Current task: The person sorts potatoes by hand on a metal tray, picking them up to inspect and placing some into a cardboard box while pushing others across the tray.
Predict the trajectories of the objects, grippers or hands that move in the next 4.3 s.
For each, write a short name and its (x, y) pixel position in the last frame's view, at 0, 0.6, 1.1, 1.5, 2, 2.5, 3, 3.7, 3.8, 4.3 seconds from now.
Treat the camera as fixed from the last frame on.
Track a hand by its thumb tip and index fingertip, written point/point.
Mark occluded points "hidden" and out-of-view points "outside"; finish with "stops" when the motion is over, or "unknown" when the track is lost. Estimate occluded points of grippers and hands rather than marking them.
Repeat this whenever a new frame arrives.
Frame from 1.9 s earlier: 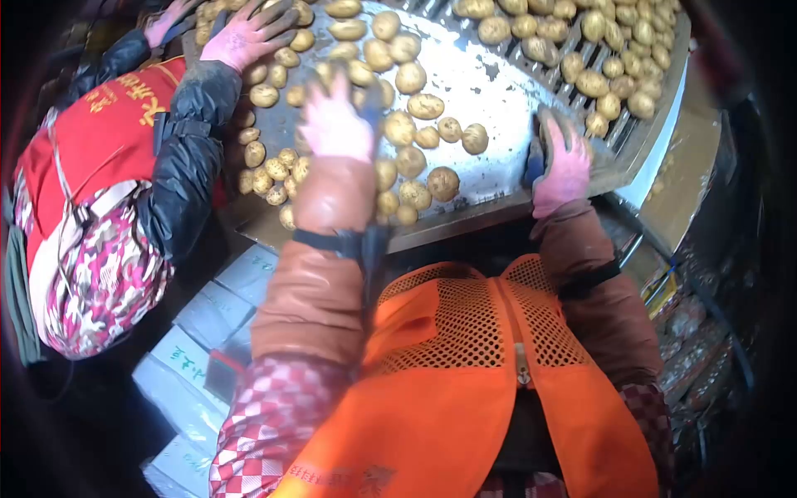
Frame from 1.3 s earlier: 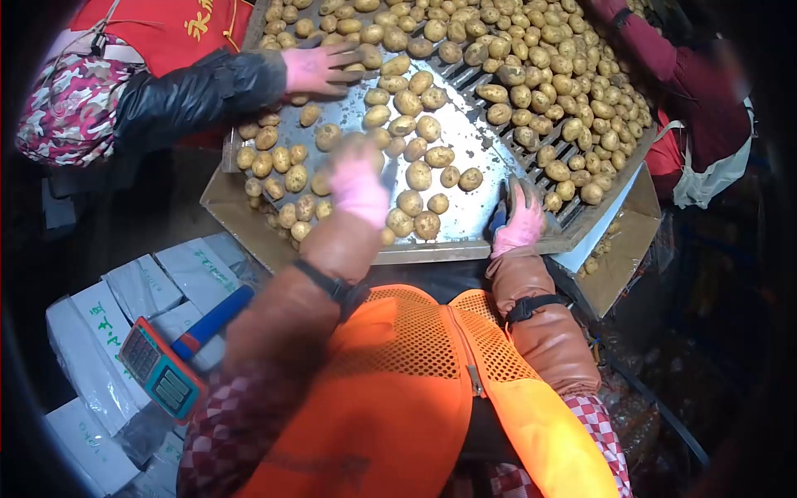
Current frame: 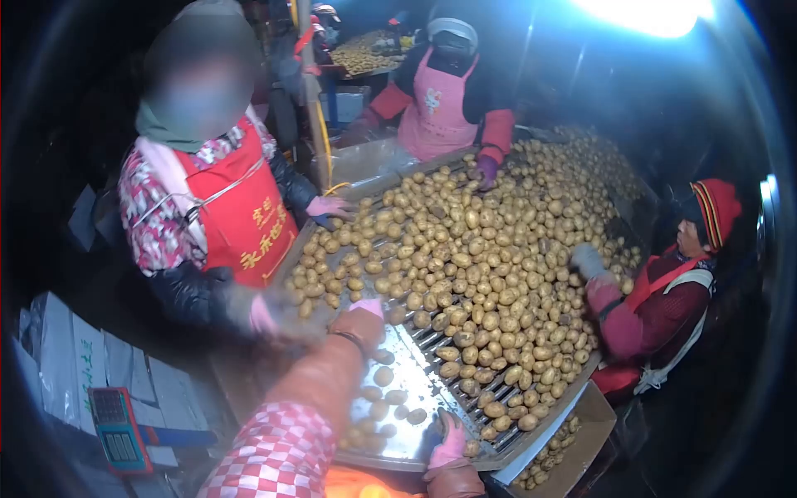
pair of yellow potatoes: hidden hidden (476, 437) (501, 424) (503, 403) (512, 396) (504, 402) (533, 445) (551, 447) hidden
left hand: (379, 320)/(377, 307) (419, 444)/(449, 411) (422, 427)/(435, 405) (460, 408)/(462, 392) (499, 377)/(495, 367) (501, 372)/(498, 361) (502, 373)/(501, 365) (482, 402)/(493, 386) (473, 406)/(483, 390) (491, 419)/(492, 408)
right hand: (440, 428)/(442, 412) (453, 429)/(448, 416) (476, 421)/(475, 406) (507, 415)/(501, 401) (498, 395)/(502, 381) (506, 385)/(515, 370) (507, 400)/(506, 389) (553, 434)/(539, 424) (568, 441)/(560, 432) (545, 400)/(555, 386)

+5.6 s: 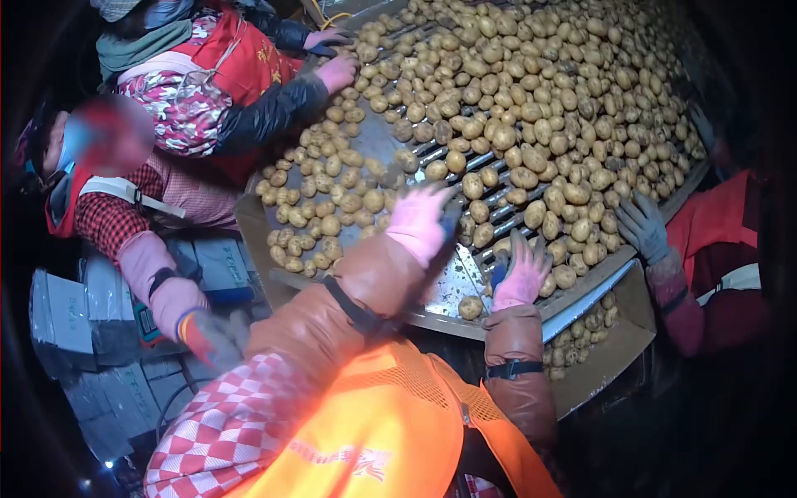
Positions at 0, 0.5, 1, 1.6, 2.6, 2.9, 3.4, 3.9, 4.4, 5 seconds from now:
left hand: (452, 211)/(449, 190) (450, 259)/(461, 244) (484, 299)/(489, 288) (499, 306)/(503, 295) (518, 281)/(501, 281) (479, 255)/(482, 226) (439, 231)/(440, 194) (394, 248)/(401, 220) (338, 249)/(330, 222) (388, 193)/(404, 166)
right hand: (501, 253)/(514, 229) (510, 260)/(520, 237) (519, 261)/(531, 241) (519, 261)/(531, 241) (521, 265)/(532, 241) (514, 262)/(520, 232) (498, 228)/(507, 204) (438, 282)/(435, 248) (454, 317)/(468, 288) (471, 298)/(476, 277)

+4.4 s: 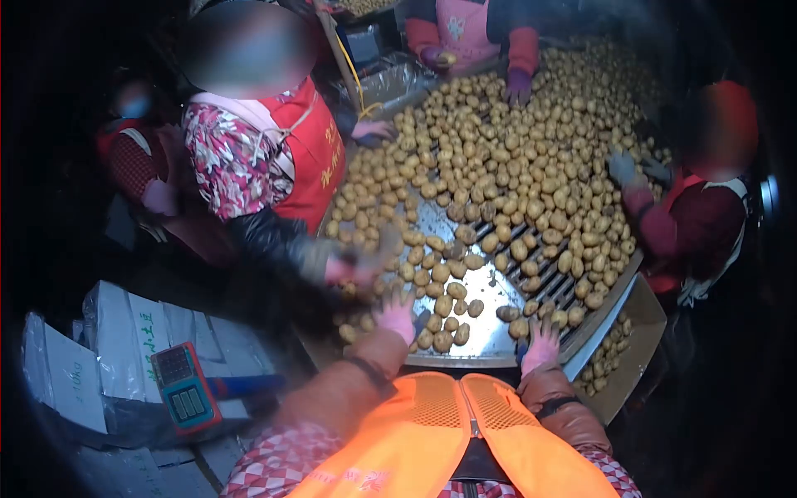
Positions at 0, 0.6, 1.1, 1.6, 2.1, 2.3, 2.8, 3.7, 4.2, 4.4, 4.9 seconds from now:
round yellow potato with dark blemish: hidden hidden hidden hidden (516, 273) (536, 272) (533, 276) (528, 285) (530, 289) (526, 299) (528, 277)
left hand: (425, 312)/(412, 291) (468, 258)/(475, 235) (465, 244)/(470, 223) (501, 268)/(505, 237) (499, 269)/(506, 254) (484, 276)/(487, 271) (544, 277)/(537, 240) (534, 237)/(528, 233) (538, 304)/(540, 269) (531, 284)/(519, 283) (531, 266)/(527, 241)
right hand: (528, 345)/(534, 319) (548, 319)/(547, 303) (521, 270)/(515, 256) (515, 243)/(502, 246) (529, 256)/(508, 260) (546, 262)/(526, 262) (539, 290)/(529, 276) (547, 271)/(525, 266) (539, 285)/(525, 270) (527, 284)/(517, 283) (535, 265)/(516, 265)

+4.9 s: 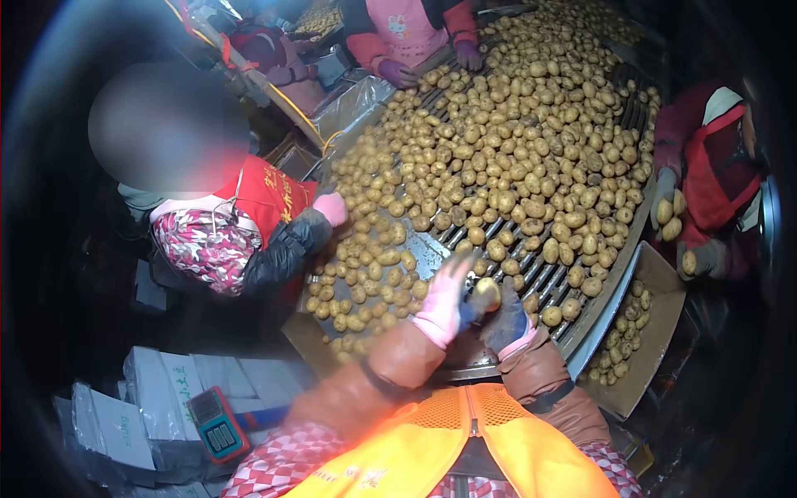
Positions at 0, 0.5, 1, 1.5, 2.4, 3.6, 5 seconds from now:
round yellow potato with dark blemish: (487, 294) (465, 325) (483, 278) (472, 304) hidden hidden hidden
left hand: (485, 284)/(477, 257) (468, 283)/(465, 305) (431, 271)/(438, 267) (479, 271)/(482, 269) (464, 297)/(488, 293) (459, 396)/(471, 393) (398, 343)/(420, 338)
right hand: (494, 280)/(472, 283) (471, 297)/(447, 312) (501, 264)/(468, 269) (485, 284)/(468, 285) (532, 308)/(532, 296) (531, 314)/(530, 305) (545, 318)/(543, 306)

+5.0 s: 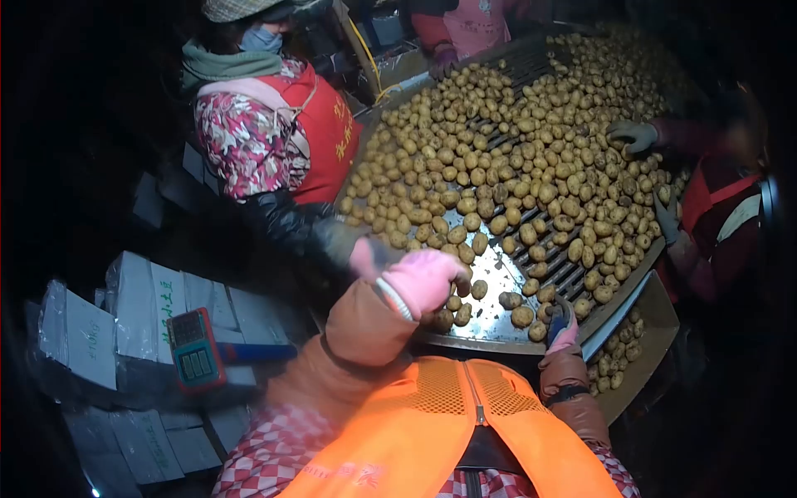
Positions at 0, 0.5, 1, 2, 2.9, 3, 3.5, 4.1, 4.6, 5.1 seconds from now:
left hand: (442, 284)/(464, 284) (346, 184)/(352, 175) (445, 260)/(449, 247) (488, 295)/(493, 276) (446, 296)/(451, 276) (428, 285)/(433, 264) (423, 289)/(419, 265) (432, 282)/(423, 256) (438, 280)/(434, 251) (448, 290)/(445, 271)
right hand: (556, 306)/(556, 295) (556, 310)/(556, 299) (559, 317)/(564, 306) (498, 310)/(497, 294) (506, 322)/(505, 317) (505, 321)/(505, 317) (498, 319)/(502, 312) (489, 319)/(485, 315) (491, 264)/(491, 268) (475, 290)/(466, 265)

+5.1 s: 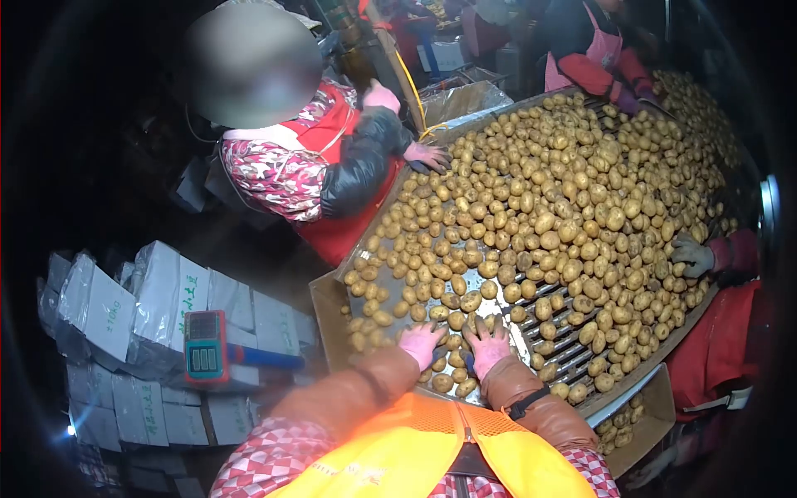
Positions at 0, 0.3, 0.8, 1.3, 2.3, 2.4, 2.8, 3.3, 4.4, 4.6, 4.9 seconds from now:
oval yellow potato: hidden hidden hidden hidden hidden (457, 286) (584, 381) hidden hidden hidden hidden
pair of yellow potatoes: hidden hidden hidden hidden hidden hidden hidden hidden (485, 338) (564, 372) hidden
left hand: (443, 348)/(445, 328) (427, 320)/(437, 309) (434, 310)/(439, 315) (401, 338)/(416, 315) (432, 269)/(434, 262) (435, 268)/(440, 266) (431, 290)/(426, 262) (419, 335)/(429, 315) (471, 311)/(474, 307) (416, 271)/(412, 258) (409, 330)/(417, 306)
right hand: (468, 353)/(466, 327) (481, 367)/(480, 342) (457, 347)/(465, 336) (509, 332)/(519, 315) (451, 312)/(450, 306) (463, 299)/(455, 296) (596, 370)/(594, 364) (477, 314)/(472, 296) (493, 324)/(483, 323) (564, 358)/(562, 355) (589, 395)/(597, 396)

